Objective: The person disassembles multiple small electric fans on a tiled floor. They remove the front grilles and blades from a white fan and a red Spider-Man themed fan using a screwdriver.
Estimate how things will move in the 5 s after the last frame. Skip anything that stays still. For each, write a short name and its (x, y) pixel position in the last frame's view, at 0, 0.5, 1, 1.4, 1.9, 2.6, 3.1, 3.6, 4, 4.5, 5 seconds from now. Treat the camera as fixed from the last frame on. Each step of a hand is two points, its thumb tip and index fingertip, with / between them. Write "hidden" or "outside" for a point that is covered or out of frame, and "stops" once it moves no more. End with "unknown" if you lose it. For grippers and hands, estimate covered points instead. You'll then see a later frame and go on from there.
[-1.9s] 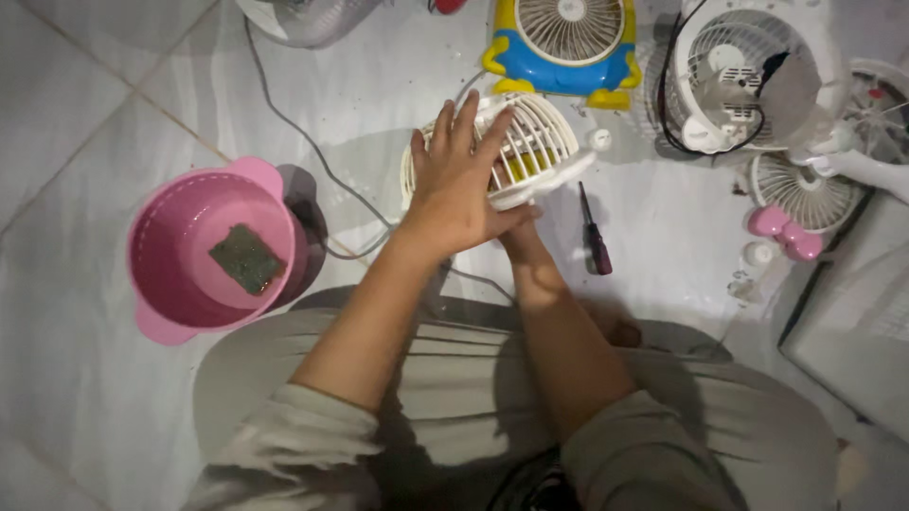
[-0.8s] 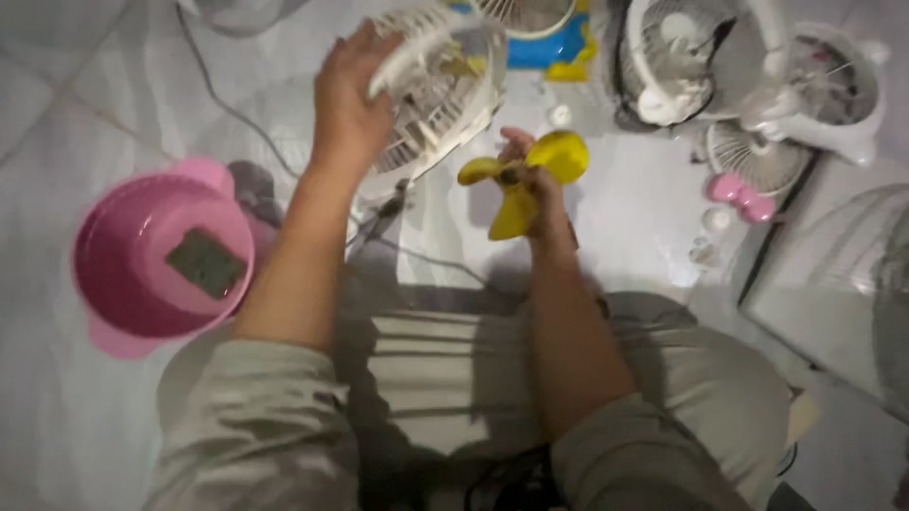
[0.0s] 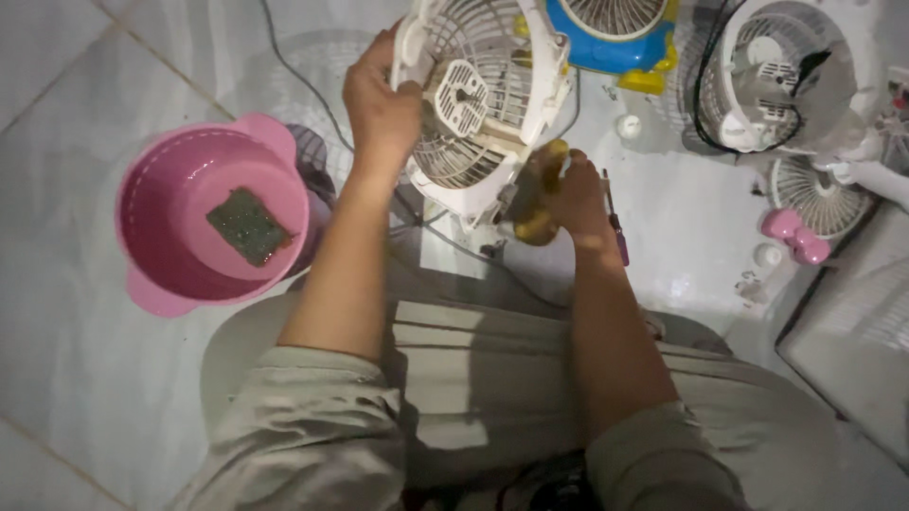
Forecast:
white fan housing with rear grille: (476, 102) (477, 87) (483, 86) (486, 84) (490, 79) (493, 79) (494, 76) (491, 77) (490, 82) (497, 87) (497, 87)
yellow three-blade propeller: (540, 192) (563, 180) stops
left hand: (411, 82)/(413, 21) (419, 76)/(416, 18) (428, 79)/(429, 20) (426, 81)/(430, 21) (426, 80)/(429, 17) (429, 89)/(434, 19) (436, 90)/(435, 20) (431, 89)/(432, 24) stops
right hand: (540, 183)/(566, 156) (464, 106)/(473, 99) (470, 95)/(477, 98) (468, 102)/(474, 89) (480, 103)/(485, 95) (475, 101)/(482, 91) (482, 102)/(482, 88) (475, 103)/(482, 89) (476, 104)/(481, 94) (475, 106)/(477, 94) (486, 108)/(492, 93)

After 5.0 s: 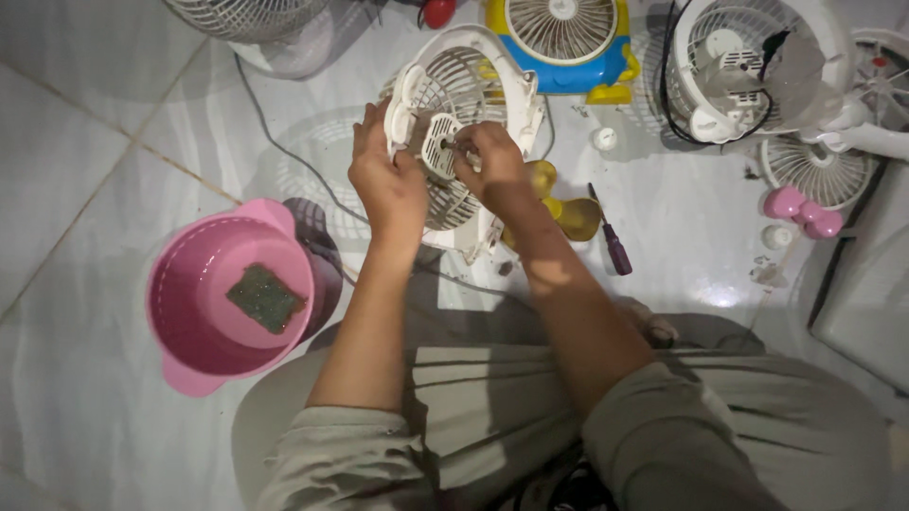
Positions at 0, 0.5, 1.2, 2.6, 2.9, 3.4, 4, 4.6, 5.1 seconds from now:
white fan housing with rear grille: (462, 139) (448, 135) (424, 123) (447, 134) (438, 133) (448, 132) stops
left hand: (395, 155)/(392, 99) (390, 158)/(375, 97) (402, 154)/(392, 93) (388, 153)/(375, 94) (378, 150)/(364, 95) (385, 152)/(373, 94) stops
right hand: (458, 157)/(460, 143) (496, 138)/(497, 130) (424, 150)/(427, 138) (469, 149)/(463, 144) (449, 146)/(466, 113) (444, 145)/(444, 126) (440, 142)/(449, 139) (439, 147)/(442, 137) (438, 148)/(441, 135)

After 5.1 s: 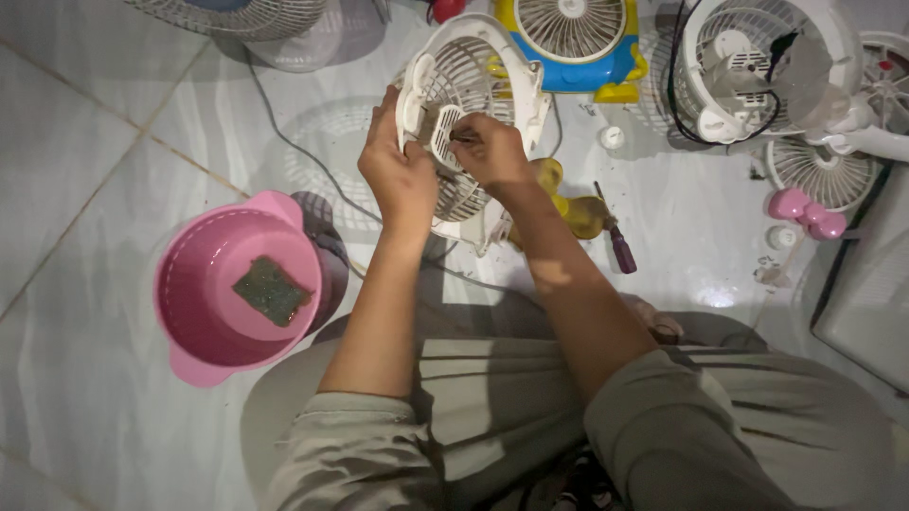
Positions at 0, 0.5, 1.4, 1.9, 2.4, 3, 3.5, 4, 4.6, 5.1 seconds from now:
white fan housing with rear grille: (466, 128) (471, 127) (457, 158) (432, 155) (410, 157) (444, 152) (460, 145) stops
left hand: (406, 148)/(395, 89) (417, 150)/(416, 91) (406, 148)/(401, 103) (349, 146)/(343, 119) (334, 162)/(320, 124) (364, 146)/(361, 107) (393, 136)/(397, 88) (398, 133)/(394, 85) (407, 132)/(400, 75) (404, 136)/(400, 76)
right hand: (456, 145)/(459, 133) (450, 147)/(455, 136) (449, 141)/(454, 136) (483, 143)/(491, 120) (504, 145)/(506, 130) (448, 160)/(456, 144) (464, 147)/(467, 149) (459, 147)/(471, 120) (459, 143)/(461, 132) (457, 138)/(454, 134)

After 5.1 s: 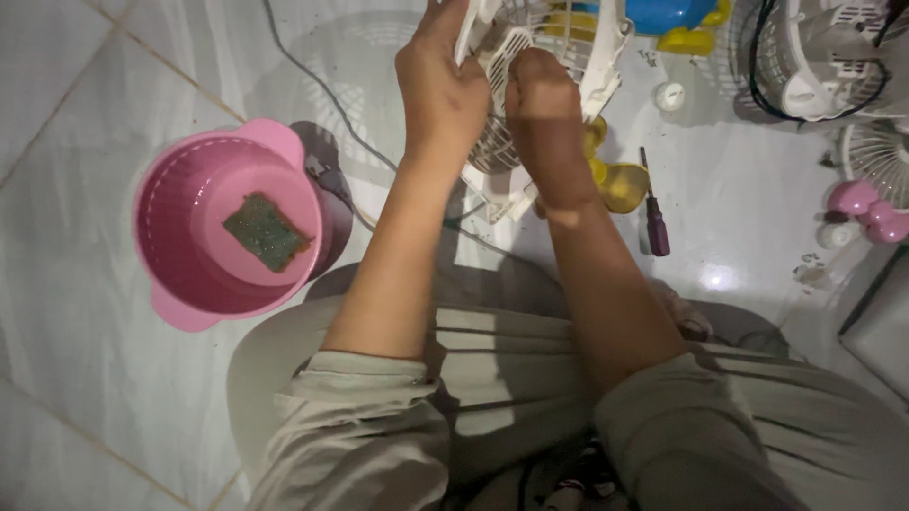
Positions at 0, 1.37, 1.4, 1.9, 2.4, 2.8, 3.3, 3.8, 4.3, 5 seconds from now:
white fan housing with rear grille: (523, 78) (506, 57) (500, 58) (502, 62) (498, 67) (501, 68) (501, 63) (505, 62) (504, 66) (543, 59)
left hand: (461, 62)/outside (519, 66)/outside (532, 67)/(520, 2) (514, 88)/(534, 17) (511, 91)/(531, 24) (513, 88)/(536, 22) (514, 90)/(534, 27) (510, 92)/(535, 27) (508, 92)/(535, 28) (525, 102)/(560, 20)
right hand: (515, 76)/(514, 71) (496, 73)/(514, 63) (495, 73)/(515, 64) (485, 78)/(501, 48) (497, 89)/(500, 76) (498, 88)/(506, 80) (507, 88)/(513, 72) (511, 91)/(514, 66) (510, 81)/(515, 60) (566, 69)/(568, 63)

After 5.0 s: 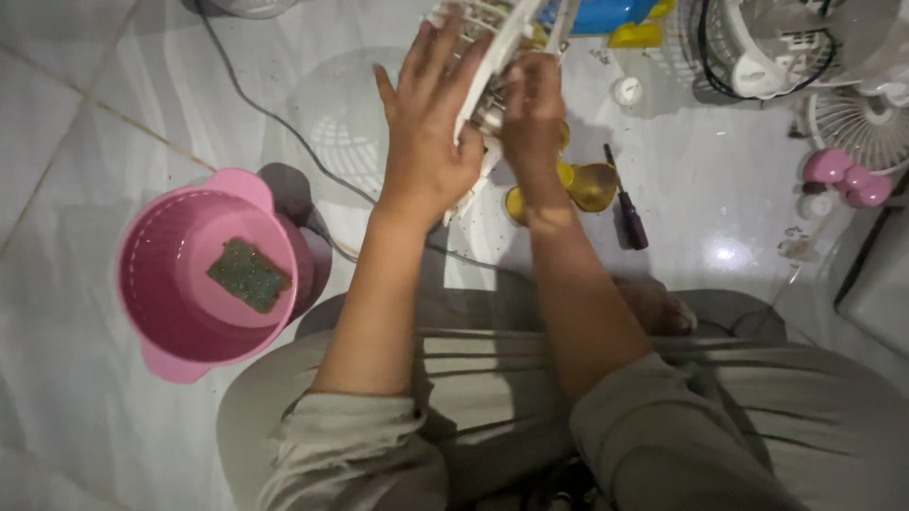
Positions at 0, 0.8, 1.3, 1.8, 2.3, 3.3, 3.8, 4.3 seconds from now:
white fan housing with rear grille: (494, 64) (412, 87) (400, 67) (369, 81) (391, 91) outside stops
yellow three-blade propeller: (567, 176) (564, 180) (549, 171) (561, 132) (597, 91) stops
large white fan with blue hub: (249, 7) (249, 7) (249, 7) (249, 7) (249, 7) outside outside outside
left hand: (467, 125)/(485, 41) (320, 78)/(304, 39) (478, 148)/(471, 90) (407, 170)/(404, 126) (389, 45)/outside outside outside outside
right hand: (514, 76)/(516, 69) (553, 142)/(581, 109) (565, 152)/(571, 137) (561, 147)/(584, 124) (547, 177)/(561, 151) outside outside outside

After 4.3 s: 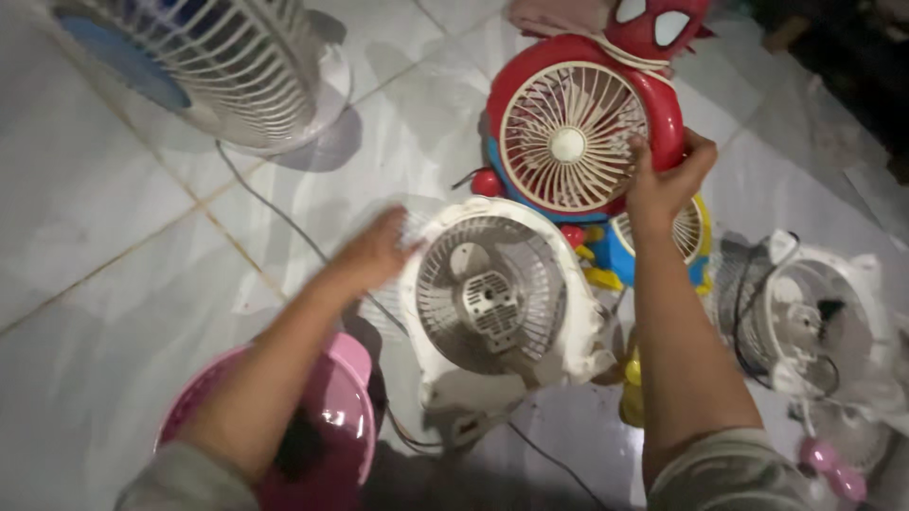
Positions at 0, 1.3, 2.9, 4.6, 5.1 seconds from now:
red Spider-Man fan: (582, 135) outside outside outside outside
white power cord with plug: (632, 60) (539, 367) (653, 452) outside outside
left hand: (427, 240)/(406, 203) (476, 374)/(453, 314) (614, 449)/(580, 413) (548, 424)/(559, 408) outside/(552, 378)
right hand: (641, 140)/(686, 135) (577, 395)/(627, 374) (879, 451)/(867, 433) outside (796, 435)/(794, 416)

